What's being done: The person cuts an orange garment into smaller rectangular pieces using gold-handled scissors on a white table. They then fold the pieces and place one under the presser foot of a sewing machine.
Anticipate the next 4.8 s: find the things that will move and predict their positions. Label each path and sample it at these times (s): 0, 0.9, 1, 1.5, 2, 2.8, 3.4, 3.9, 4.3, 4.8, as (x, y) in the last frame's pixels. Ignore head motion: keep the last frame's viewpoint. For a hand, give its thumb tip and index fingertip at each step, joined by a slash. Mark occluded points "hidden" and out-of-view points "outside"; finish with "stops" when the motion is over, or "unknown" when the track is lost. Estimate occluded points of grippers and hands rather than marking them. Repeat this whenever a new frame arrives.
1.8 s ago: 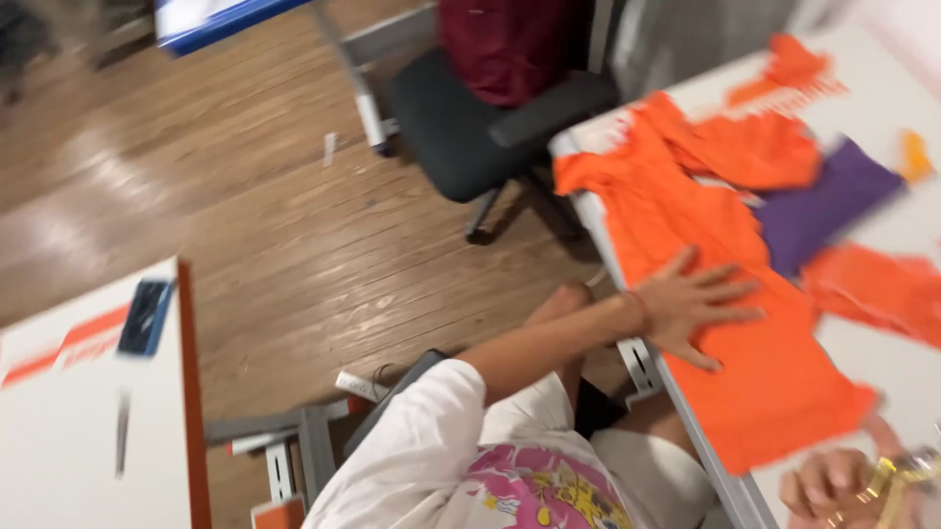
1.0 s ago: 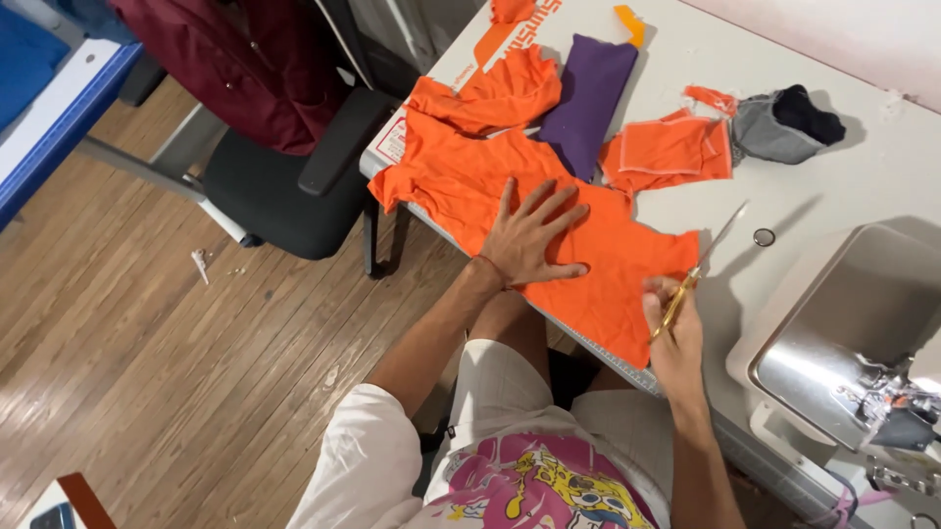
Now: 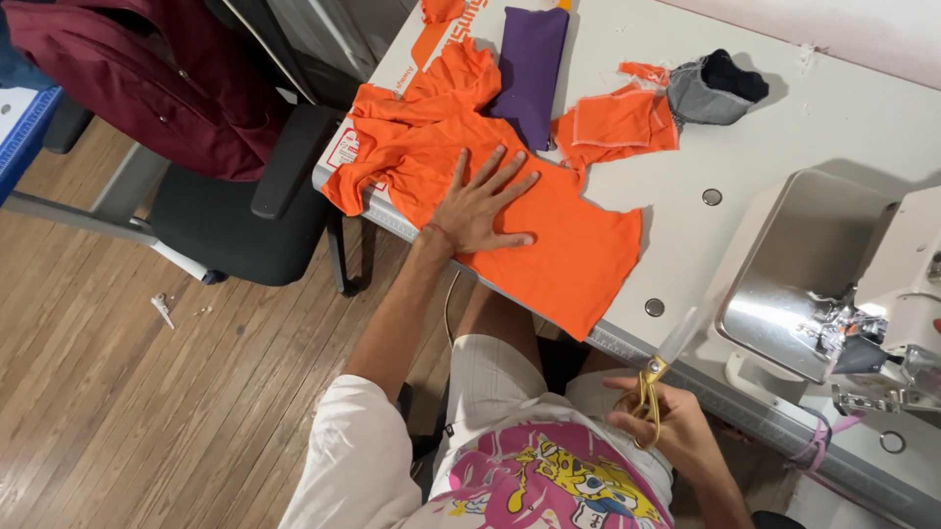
gold-handled scissors: (657, 366) (612, 272) (617, 269) (663, 243) (659, 272) (543, 161) (475, 187) (523, 239) (585, 260) (606, 283)
orange garment: (482, 191) (482, 202) (484, 202) (472, 205) (471, 203) (440, 206) (440, 204) (470, 204) (517, 209) (531, 225)
left hand: (531, 243)/(537, 173) (387, 167)/(351, 156) (391, 173)/(350, 150) (580, 338)/(609, 321) (544, 285)/(558, 274) (445, 277)/(456, 268) (420, 258)/(403, 254) (442, 245)/(429, 239) (479, 208)/(460, 175) (533, 212)/(490, 145)
right hand: (608, 417)/(620, 423) (575, 308)/(589, 290) (581, 299)/(593, 284) (641, 257)/(626, 262) (579, 312)/(634, 274) (529, 171)/(513, 166) (445, 202)/(472, 187) (512, 267)/(537, 233) (572, 282)/(610, 260) (587, 305)/(619, 294)

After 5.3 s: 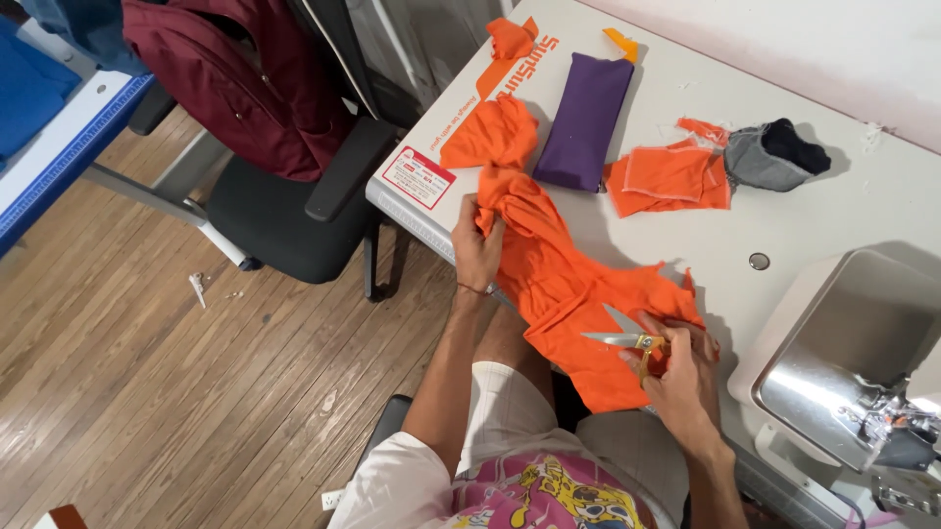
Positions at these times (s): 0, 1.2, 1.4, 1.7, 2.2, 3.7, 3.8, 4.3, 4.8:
gold-handled scissors: (643, 341) (650, 279) (671, 277) (661, 227) (686, 208) (721, 244) (710, 261) (671, 425) (659, 384)
orange garment: (566, 272) (603, 189) (596, 191) (591, 187) (598, 193) (600, 190) (602, 190) (615, 197) (607, 202)
metal tweezers: (496, 183) (496, 183) (496, 183) (496, 183) (526, 208) (490, 192) stops
left hand: (495, 218)/(492, 209) (573, 154)/(576, 114) (551, 235)/(545, 200) (547, 244)/(534, 222) (544, 225)/(531, 205) (638, 293)/(649, 258) (641, 300)/(656, 251) (644, 287)/(657, 238) (651, 329)/(654, 324)
right hand: (623, 357)/(654, 344) (623, 300)/(664, 284) (623, 272)/(664, 257) (644, 247)/(674, 229) (657, 234)/(700, 226) (671, 243)/(666, 255) (673, 283)/(654, 305) (661, 452)/(643, 468) (643, 404)/(653, 437)

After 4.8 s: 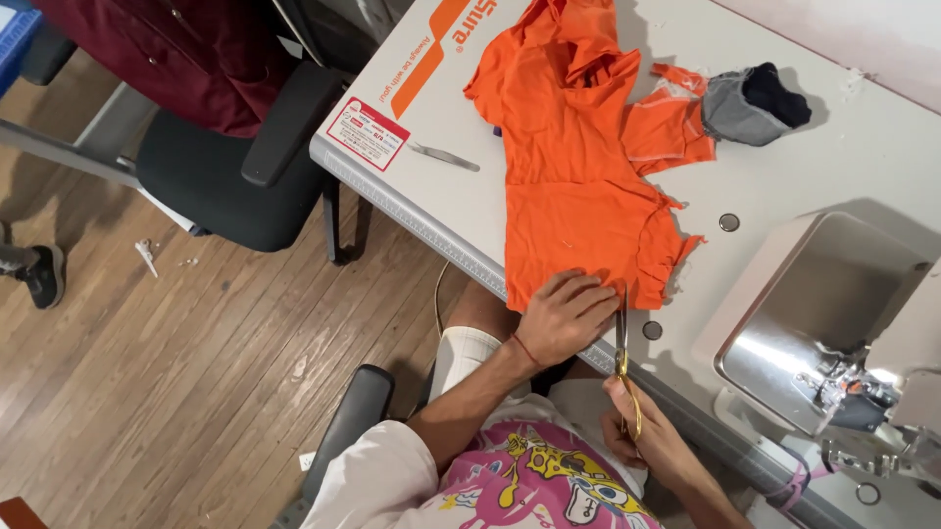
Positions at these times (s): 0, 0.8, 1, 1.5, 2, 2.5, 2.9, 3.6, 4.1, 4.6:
gold-handled scissors: (622, 360) (627, 347) (625, 349) (618, 346) (610, 339) (605, 328) (602, 321) (599, 315) (599, 309) (602, 300)
orange garment: (570, 169) (570, 168) (571, 169) (564, 169) (558, 170) stops
left hand: (615, 306)/(618, 301) (619, 304)/(617, 308) (613, 303)/(615, 308) (605, 309)/(607, 311) (594, 312)/(597, 317) (588, 317)/(588, 319) (585, 322)/(583, 319) (580, 323)/(579, 323) (596, 347)/(593, 317) (594, 356)/(587, 323)
right hand: (605, 382)/(614, 413) (613, 371)/(619, 403) (606, 378)/(619, 404) (599, 373)/(614, 396) (593, 362)/(600, 391) (587, 348)/(565, 355) (592, 335)/(565, 350) (582, 329)/(585, 365) (587, 319)/(584, 364) (588, 312)/(568, 334)

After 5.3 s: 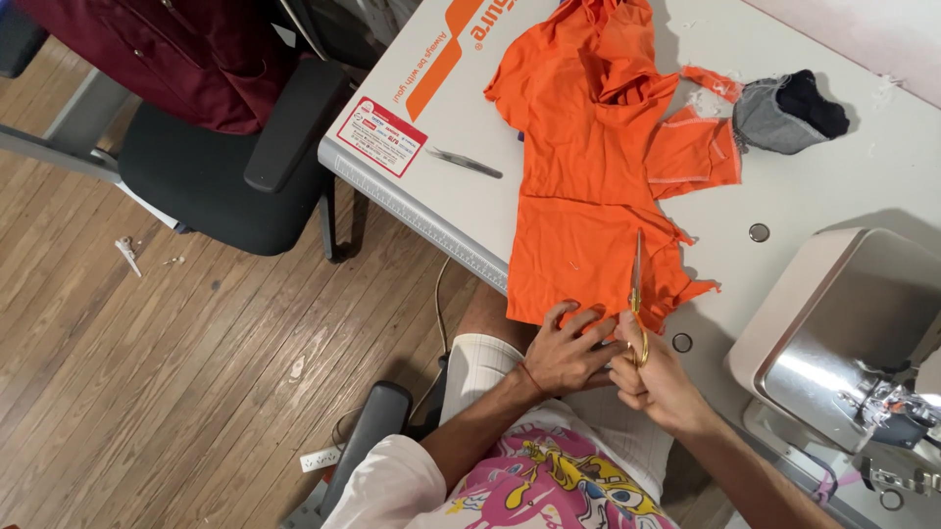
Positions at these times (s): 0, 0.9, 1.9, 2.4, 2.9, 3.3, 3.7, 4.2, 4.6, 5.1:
gold-handled scissors: (635, 301) (636, 269) (642, 243) (641, 229) (644, 226) (653, 327) (671, 354) (686, 379) (682, 379) (662, 347)
ragged orange fabric scrap: hidden hidden hidden hidden hidden (674, 283) (703, 295) (492, 18) (489, 3) (480, 8)
left hand: (629, 372)/(622, 342) (634, 368)/(616, 344) (633, 367)/(620, 349) (630, 366)/(630, 345) (630, 365)/(632, 345) (652, 326)/(658, 296) (665, 283)/(664, 300) (473, 42)/(469, 23) (485, 39)/outside (565, 244)/(575, 211)
right hand: (626, 313)/(612, 349) (632, 281)/(626, 320) (641, 251)/(625, 289) (635, 233)/(620, 269) (643, 230)/(620, 265) (661, 345)/(635, 374) (667, 385)/(656, 410) (671, 408)/(659, 426) (668, 400)/(650, 415) (667, 369)/(649, 398)

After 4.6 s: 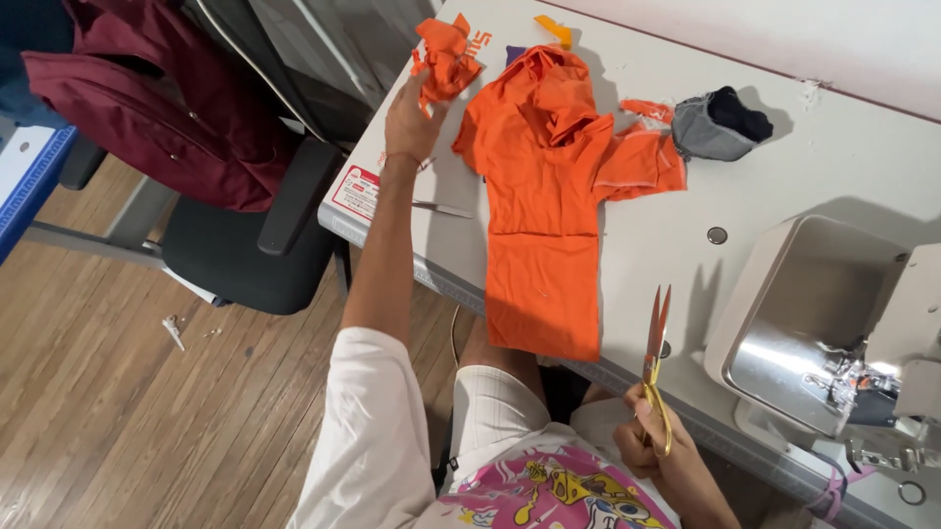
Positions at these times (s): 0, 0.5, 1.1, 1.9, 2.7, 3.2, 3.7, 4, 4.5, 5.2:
gold-handled scissors: (650, 376) (627, 348) (647, 325) (574, 413) (539, 372) (538, 365) (543, 359) (548, 347) (548, 337) (553, 322)
orange garment: (543, 203) (538, 201) (548, 206) (548, 217) (536, 217) (530, 218) (531, 221) (530, 220) (531, 217) (527, 212)
left hand: (443, 102)/(426, 70) (528, 264)/(532, 234) (591, 305)/(581, 265) (564, 303)/(577, 261) (545, 322)/(547, 314) (537, 320)/(533, 327) (534, 331)/(531, 334) (531, 340)/(536, 333) (532, 342)/(536, 334) (535, 346)/(540, 330)
right hand: (638, 398)/(626, 416) (634, 367)/(622, 399) (606, 342)/(616, 326) (573, 435)/(560, 463) (521, 389)/(525, 417) (515, 382)/(514, 410) (523, 373)/(520, 398) (537, 355)/(521, 374) (534, 343)/(514, 365) (541, 328)/(537, 364)

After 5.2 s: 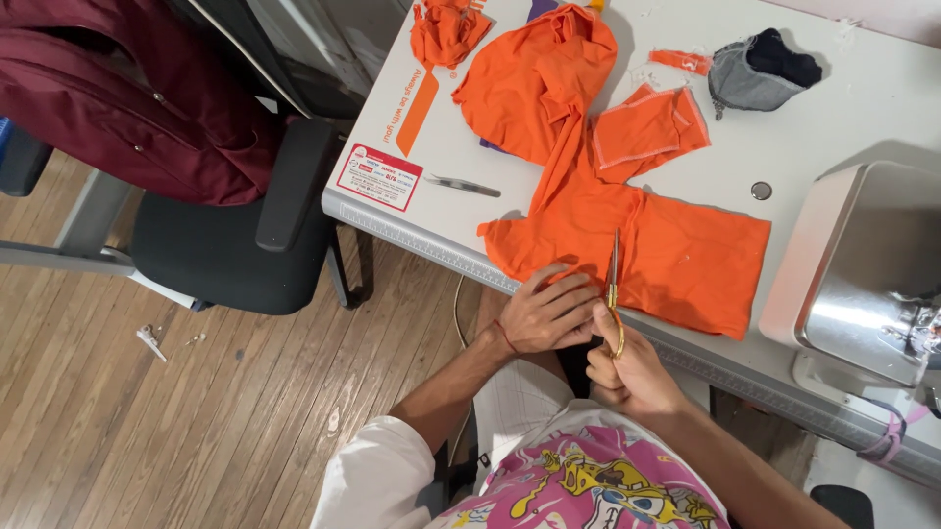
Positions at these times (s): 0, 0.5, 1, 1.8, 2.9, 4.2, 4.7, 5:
gold-handled scissors: (612, 295) (616, 287) (617, 277) (621, 249) (630, 241) (700, 317) (692, 310) (677, 300)
orange garment: (566, 179) (567, 180) (569, 180) (568, 177) (561, 179) (553, 89) outside outside
left hand: (600, 323)/(602, 305) (609, 341)/(600, 312) (611, 349)/(601, 317) (613, 346)/(600, 318) (597, 330)/(600, 310) (550, 85)/(559, 49) outside outside
right hand: (601, 303)/(597, 341) (608, 290)/(582, 329) (601, 286)/(604, 328) (609, 256)/(606, 292) (628, 243)/(620, 286) (682, 349)/(690, 371) (662, 360)/(673, 356) (678, 354)/(680, 336)

